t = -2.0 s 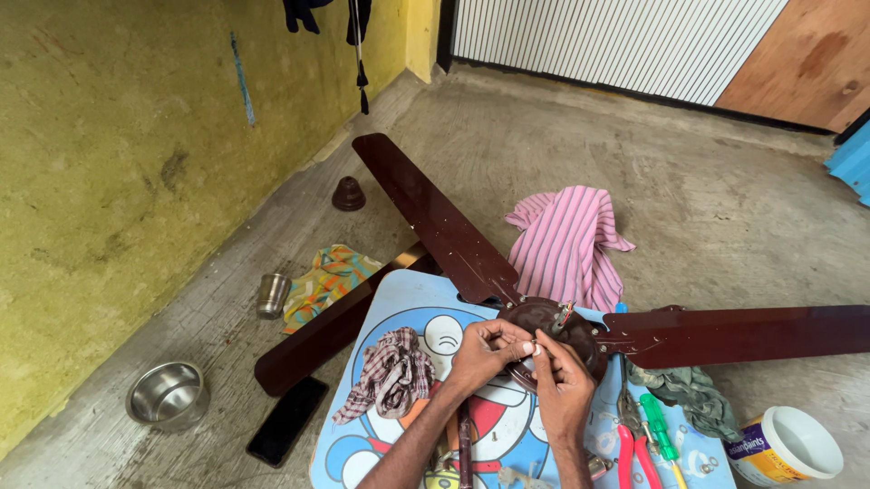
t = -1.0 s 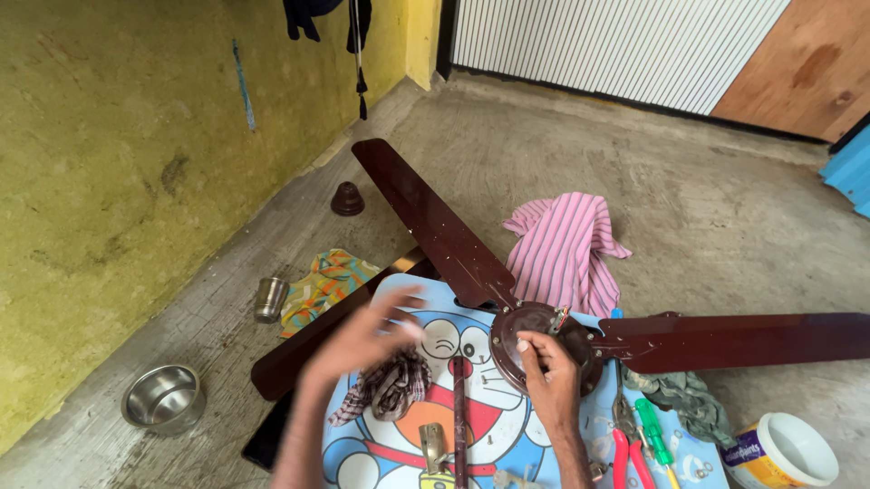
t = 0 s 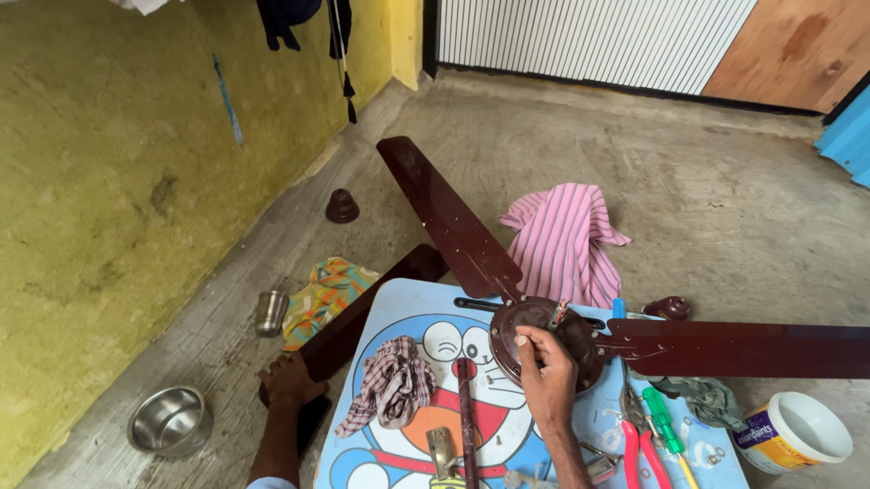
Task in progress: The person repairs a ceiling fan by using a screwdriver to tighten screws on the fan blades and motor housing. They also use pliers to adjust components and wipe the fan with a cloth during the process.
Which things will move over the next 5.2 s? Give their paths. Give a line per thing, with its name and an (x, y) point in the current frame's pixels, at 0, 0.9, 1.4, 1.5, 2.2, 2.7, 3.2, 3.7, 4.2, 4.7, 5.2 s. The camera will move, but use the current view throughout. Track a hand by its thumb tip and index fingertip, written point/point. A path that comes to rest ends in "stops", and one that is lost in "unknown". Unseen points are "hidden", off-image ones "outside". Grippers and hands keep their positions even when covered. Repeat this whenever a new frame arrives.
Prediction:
maroon fan blade: (351, 323) (257, 342) (298, 283) (322, 281) (466, 412) (438, 428) (389, 447) (257, 424) (246, 413) (246, 444) (256, 473)
left hand: (329, 387)/(293, 355) (255, 422)/(187, 374) (189, 471)/(244, 426) outside/(274, 444) outside/(285, 453) (257, 473)/(307, 444) (494, 311)/(464, 292) (489, 359)/(479, 347) (489, 343)/(488, 341) (488, 352)/(482, 331) (488, 363)/(481, 335)
right hand: (521, 340)/(520, 329) (522, 344)/(522, 331) (529, 336)/(529, 322) (526, 329)/(523, 316) (633, 333)/(628, 323) (567, 341)/(578, 346) (502, 378)/(507, 380) (573, 281)/(577, 277) (566, 270)/(575, 276) (572, 269)/(580, 277) (578, 288)/(582, 283)

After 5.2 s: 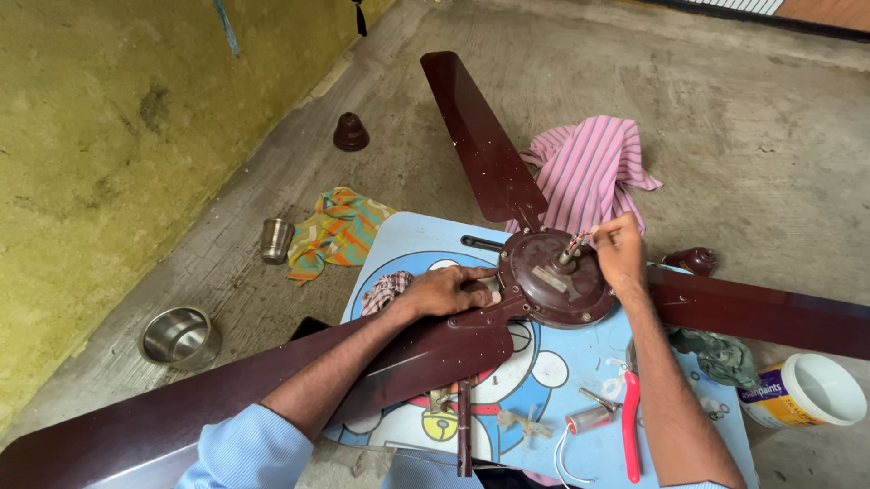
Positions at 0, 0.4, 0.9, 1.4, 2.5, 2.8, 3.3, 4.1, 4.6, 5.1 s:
maroon fan blade: (242, 394) (242, 389) (276, 386) (275, 375) (322, 443) (324, 441) (324, 444) (317, 439) (346, 405) (350, 393)
left hand: (495, 301)/(490, 273) (494, 297)/(488, 272) (480, 275)/(472, 271) (492, 294)/(475, 281) (494, 291)/(476, 300) (492, 290)/(478, 296) (494, 291)/(477, 297) (494, 291)/(471, 303) stops
right hand: (597, 231)/(603, 226) (591, 242)/(600, 237) (595, 243)/(605, 242) (603, 240)/(614, 244) (512, 286)/(508, 276) (513, 287)/(506, 277) (513, 288)/(504, 277) (511, 289)/(503, 283) (503, 289)/(505, 281) (499, 284)/(515, 282)

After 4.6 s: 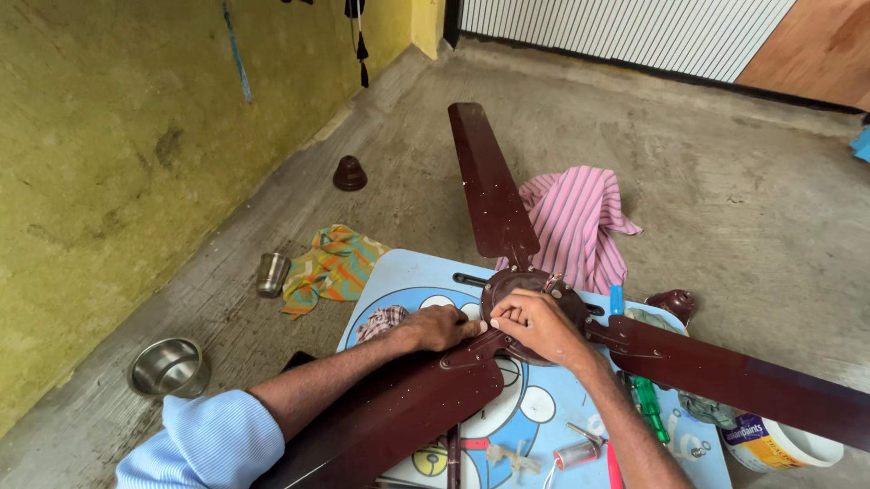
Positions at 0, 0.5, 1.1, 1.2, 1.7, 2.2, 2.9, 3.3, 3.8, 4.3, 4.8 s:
maroon fan blade: (340, 440) (344, 428) (344, 429) (344, 428) (345, 427) (339, 438) (341, 432) (342, 425) (344, 425) (341, 424) (324, 427)

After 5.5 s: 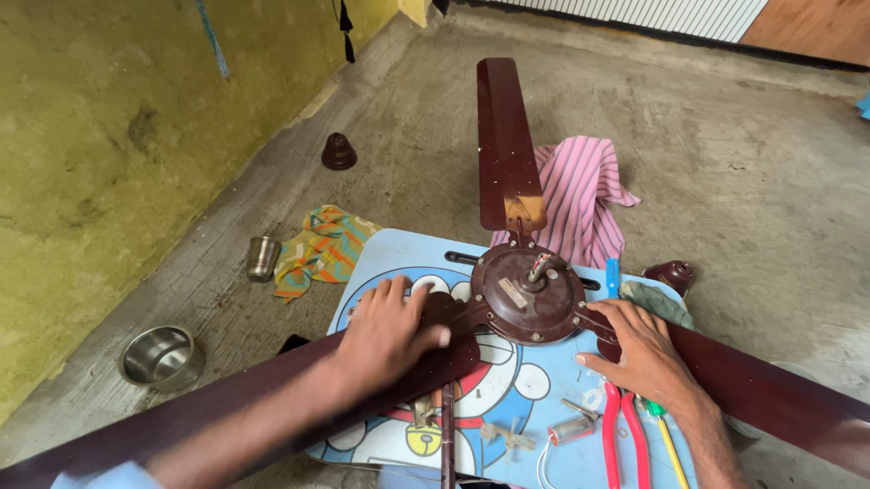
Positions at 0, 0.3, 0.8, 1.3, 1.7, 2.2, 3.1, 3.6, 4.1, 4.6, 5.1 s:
maroon fan blade: (224, 407) (227, 430) (211, 363) (255, 285) (268, 275) (288, 280) stops
red-handled pliers: (621, 413) (621, 413) (621, 413) (621, 413) (621, 413) (621, 413) (565, 389) (532, 377) (508, 375) stops
small metal screw: hidden hidden hidden hidden hidden hidden hidden hidden (601, 417) (540, 354) (506, 308)
left hand: (443, 340)/(424, 293) (406, 447)/(407, 336) (364, 387)/(377, 290) (343, 351)/(390, 268) (352, 353)/(396, 258) (556, 430)/(558, 389) (529, 399)/(538, 375) (502, 378)/(514, 350) (506, 391)/(517, 366) (524, 347)/(523, 328) (507, 307)/(511, 307)
right hand: (582, 361)/(592, 307) (586, 353)/(587, 313) (599, 334)/(596, 302) (605, 316)/(596, 284) (613, 330)/(614, 296) (670, 419)/(672, 400) (578, 427)/(571, 404) (649, 433)/(643, 412) (609, 431)/(606, 412) (553, 361)/(554, 348) (512, 308)/(508, 303)

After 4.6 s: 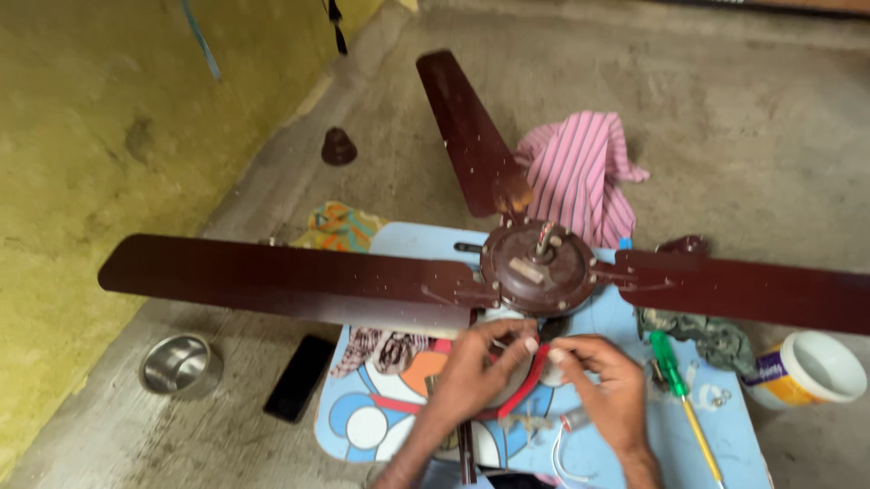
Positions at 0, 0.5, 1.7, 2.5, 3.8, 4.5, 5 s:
maroon fan blade: (292, 281) (292, 281) (288, 293) (279, 291) (242, 315) (248, 305) (248, 308)
small metal screw: (546, 349) (510, 304) (491, 292) (489, 297) (497, 276) (484, 285) (479, 288)
left hand: (529, 343)/(527, 324) (510, 303)/(514, 303) (487, 289)/(489, 283) (423, 359)/(453, 281) (440, 348)/(447, 269) (431, 349)/(448, 269) (432, 345)/(447, 268)
right hand: (560, 356)/(560, 342) (516, 304)/(511, 299) (494, 301)/(498, 289) (492, 299)/(499, 296) (501, 279)/(505, 272) (493, 288)/(487, 281) (491, 291)/(484, 283)

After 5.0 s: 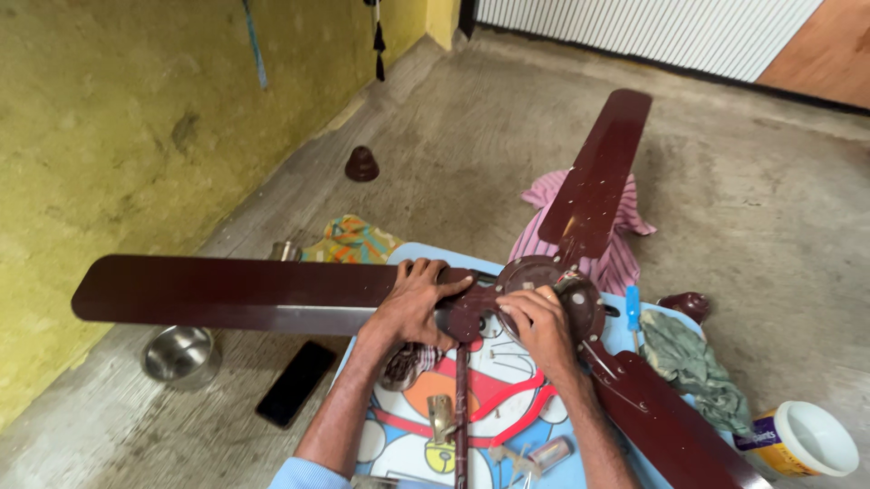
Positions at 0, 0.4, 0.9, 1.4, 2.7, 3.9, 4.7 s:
maroon fan blade: (272, 296) (263, 297) (266, 296) (268, 296) (269, 305) (261, 318) (261, 319)
left hand: (445, 354)/(468, 280) (447, 354)/(466, 279) (445, 353)/(466, 280) (449, 354)/(469, 278) (498, 295)/(497, 270) stops

